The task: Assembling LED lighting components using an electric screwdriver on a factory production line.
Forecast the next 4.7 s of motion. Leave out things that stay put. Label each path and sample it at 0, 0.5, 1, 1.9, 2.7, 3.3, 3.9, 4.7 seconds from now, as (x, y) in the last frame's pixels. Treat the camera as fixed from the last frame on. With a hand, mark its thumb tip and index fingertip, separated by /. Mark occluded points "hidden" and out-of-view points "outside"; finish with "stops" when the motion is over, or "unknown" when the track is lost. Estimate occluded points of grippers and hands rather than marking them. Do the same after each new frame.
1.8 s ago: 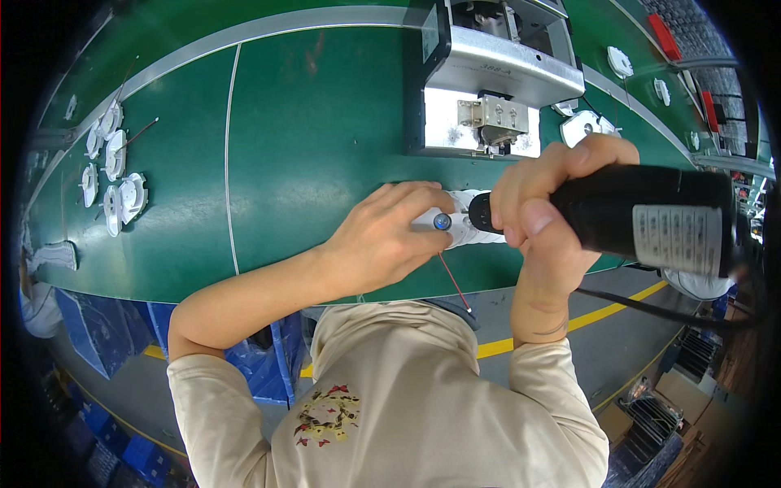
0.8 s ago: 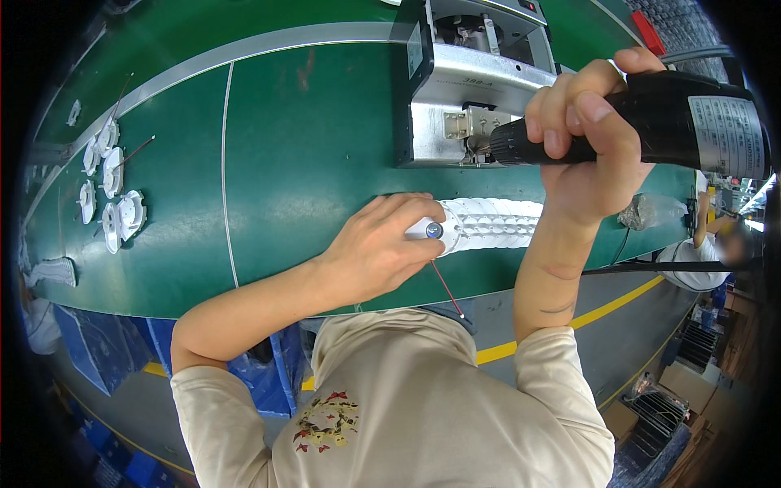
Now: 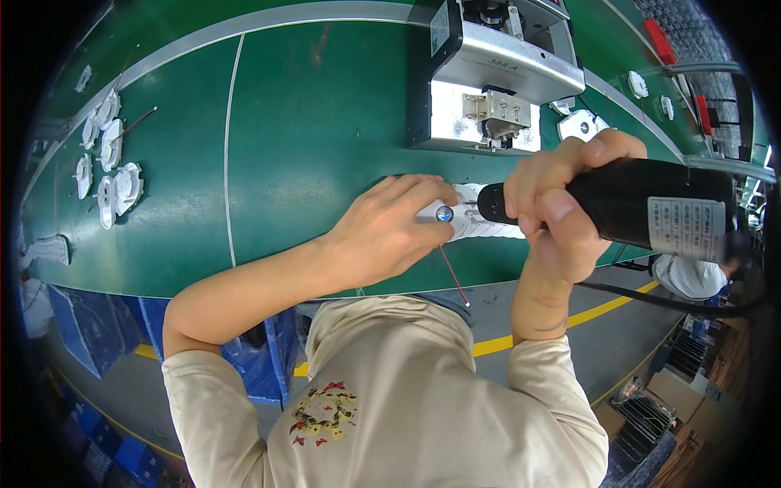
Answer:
black electric screwdriver: (616, 205) (633, 205) (657, 133) (601, 246) (661, 281) (654, 267) (672, 294) (679, 224)
white LED housing with wire: (444, 213) (446, 215) (449, 215) (444, 216) outside outside outside hidden
white LED housing with wire: hidden hidden hidden hidden outside (265, 85) (411, 205) (456, 213)
left hand: (429, 242)/(443, 233) (429, 244)/(441, 234) (429, 243)/(438, 234) (418, 247)/(435, 237) outside (240, 84)/(254, 57) (397, 240)/(424, 222) (448, 247)/(458, 234)
right hand: (551, 192)/(592, 134) (573, 193)/(627, 115) (614, 120)/(645, 55) (517, 243)/(563, 189) (606, 279)/(653, 232) (626, 268)/(666, 216) (659, 315)/(680, 219) (675, 224)/(709, 148)

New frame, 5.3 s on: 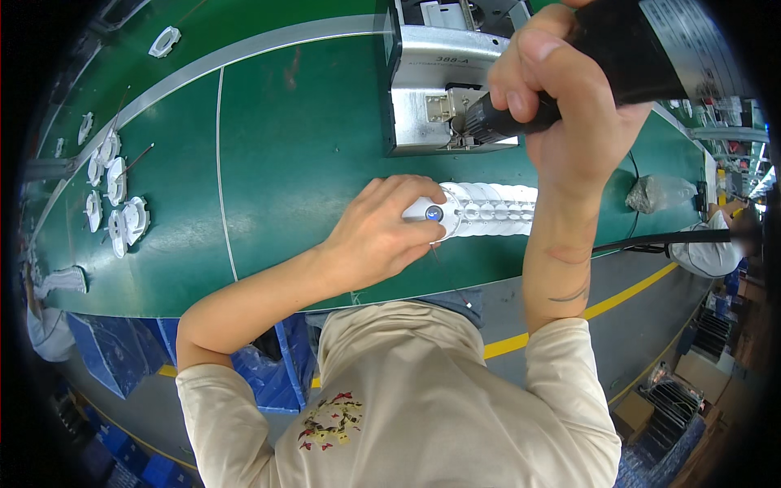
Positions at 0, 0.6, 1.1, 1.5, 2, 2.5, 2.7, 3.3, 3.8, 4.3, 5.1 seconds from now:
black electric screwdriver: (598, 71) (590, 186) (621, 177) (678, 56) (623, 81) (642, 118) (629, 99) (629, 161) (597, 76) (590, 185) (607, 79)
right hand: (551, 45)/outside (526, 181)/(565, 100) (651, 208)/(679, 120) unknown

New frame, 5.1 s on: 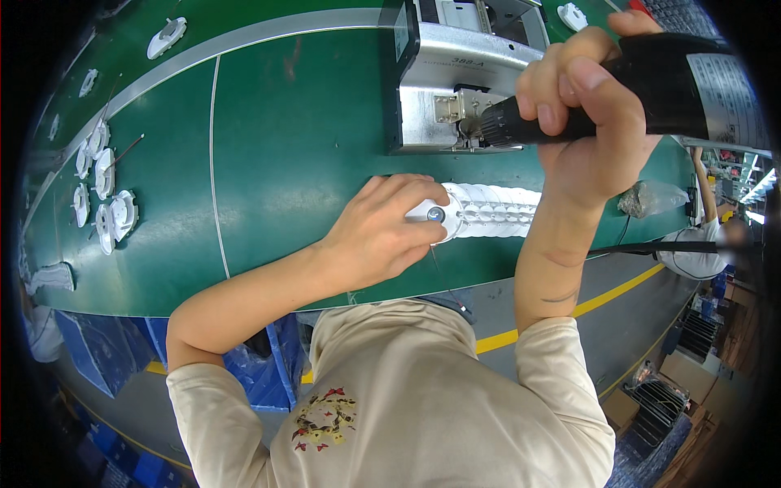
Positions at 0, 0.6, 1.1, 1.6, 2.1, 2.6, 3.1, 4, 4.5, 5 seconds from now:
black electric screwdriver: (628, 98) (601, 246) (628, 240) (677, 260) (685, 246) (675, 227) (702, 215) (684, 211) (685, 223) (678, 196)
white LED housing with wire: (436, 215) (437, 213) (435, 214) (424, 204) (399, 194) (364, 212) (321, 185) stops
white LED housing with wire: (166, 37) (166, 37) (166, 37) (166, 37) (166, 37) (166, 37) (166, 37) (262, 16) (154, 171) (154, 171)
white LED housing with wire: (88, 82) (88, 82) (88, 82) (88, 82) (88, 82) (88, 82) (88, 82) outside (157, 91) (119, 133)
white LED housing with wire: hidden hidden hidden (65, 97) (65, 97) (65, 97) (65, 97) (65, 97) (65, 97) outside
left hand: (421, 243)/(431, 237) (421, 242)/(435, 235) (415, 241)/(438, 231) (418, 241)/(428, 196) (387, 181)/(394, 148) (377, 248)/(374, 205) (284, 70)/outside outside (179, 89)/(168, 69) outside
right hand: (616, 86)/(625, 2) (523, 243)/(582, 194) (611, 257)/(665, 176) (674, 282)/(722, 227) (664, 247)/(695, 181) (714, 289)/(672, 124) (723, 270)/(701, 156) (701, 247)/(690, 164) (711, 262)/(692, 164) (698, 235)/(682, 149)

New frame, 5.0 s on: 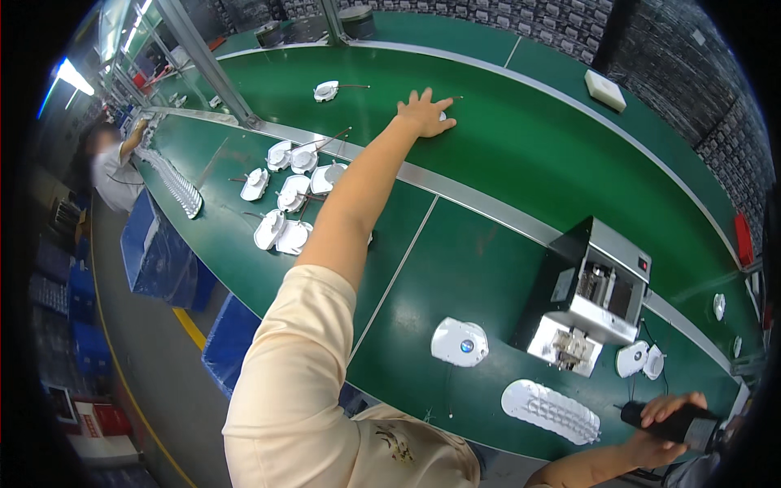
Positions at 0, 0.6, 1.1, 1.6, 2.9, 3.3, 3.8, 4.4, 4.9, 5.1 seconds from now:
black electric screwdriver: (677, 422) (666, 436) (663, 440) (657, 432) (616, 433) (610, 444) (614, 449) hidden hidden hidden
white LED housing with wire: (460, 343) (460, 343) (460, 343) (465, 338) (505, 407) (508, 412) (510, 413) stops
white LED housing with wire: (436, 116) (357, 197) stops
white LED housing with wire: (326, 90) (340, 88) (418, 173) (399, 219) stops
left hand: (451, 124)/(446, 100) (347, 91)/(341, 73) (417, 179)/(418, 167) (453, 342)/(475, 304) (520, 411)/(530, 371) (519, 416)/(534, 374) (523, 417)/(534, 375) stops
right hand: (678, 450)/(698, 386) outside/(693, 419) (661, 486)/(692, 415) (677, 467)/(684, 385) (671, 479)/(662, 386) (671, 474)/(653, 381) (673, 480)/(653, 404) unknown

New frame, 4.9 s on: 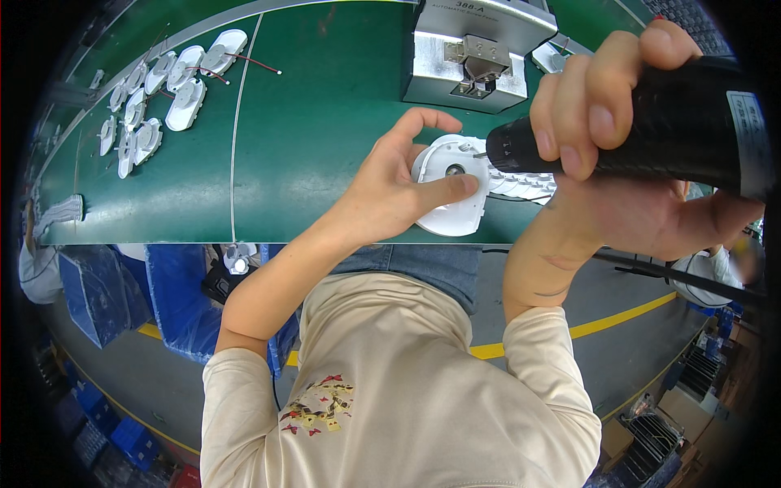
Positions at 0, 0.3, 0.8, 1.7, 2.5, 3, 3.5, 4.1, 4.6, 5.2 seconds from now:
black electric screwdriver: hidden hidden hidden hidden hidden hidden hidden (631, 152) (632, 161) (707, 205)
white LED housing with wire: (451, 183) (453, 183) (450, 189) (446, 201) (416, 176) (418, 178) (429, 177) (437, 173) (452, 166) (368, 142)

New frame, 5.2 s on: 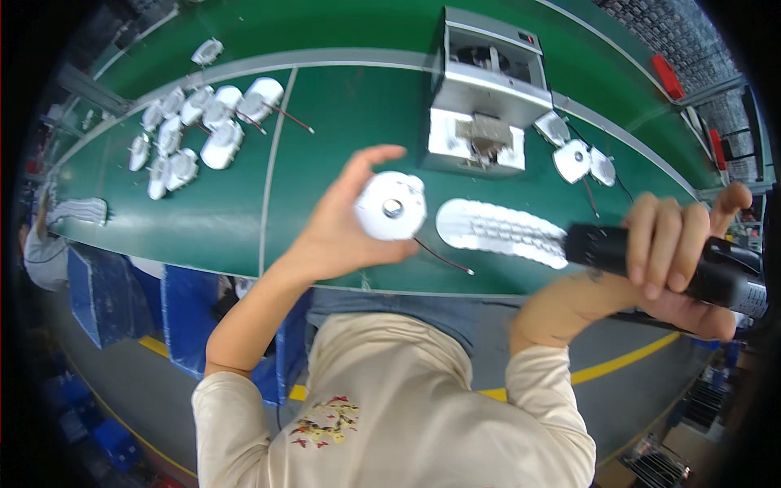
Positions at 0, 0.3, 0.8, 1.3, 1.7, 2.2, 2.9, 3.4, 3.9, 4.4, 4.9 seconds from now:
black electric screwdriver: (669, 262) (668, 249) (661, 242) (672, 254) (663, 249) (657, 276) (657, 290) (654, 287) (652, 265) (611, 134) (605, 131)
white LED housing with wire: (392, 206) (357, 45) (323, 4) (323, 4) hidden hidden hidden hidden hidden hidden hidden
white LED housing with wire: (207, 51) (207, 51) (229, 51) (220, 61) (347, 196) (347, 196) (355, 206) (459, 225) (462, 229) (450, 237) (453, 237)
left hand: (415, 237)/(409, 154) (363, 70)/(340, 33) (242, 45)/(230, 44) (243, 76)/(239, 42) (337, 194)/(340, 143) (424, 312)/(441, 270) (357, 235)/(364, 218) (447, 254)/(466, 238) (443, 256)/(465, 244) (432, 261)/(452, 251) (437, 261)/(451, 251)
right hand: (707, 349)/(733, 166) (684, 271)/(692, 166) (677, 280)/(694, 184) (693, 285)/(700, 183) (695, 262)/(680, 166) (684, 315)/(691, 195) (674, 343)/(699, 220) (675, 337)/(696, 215) (675, 313)/(688, 189) (646, 108)/(629, 56) (632, 130)/(610, 50)

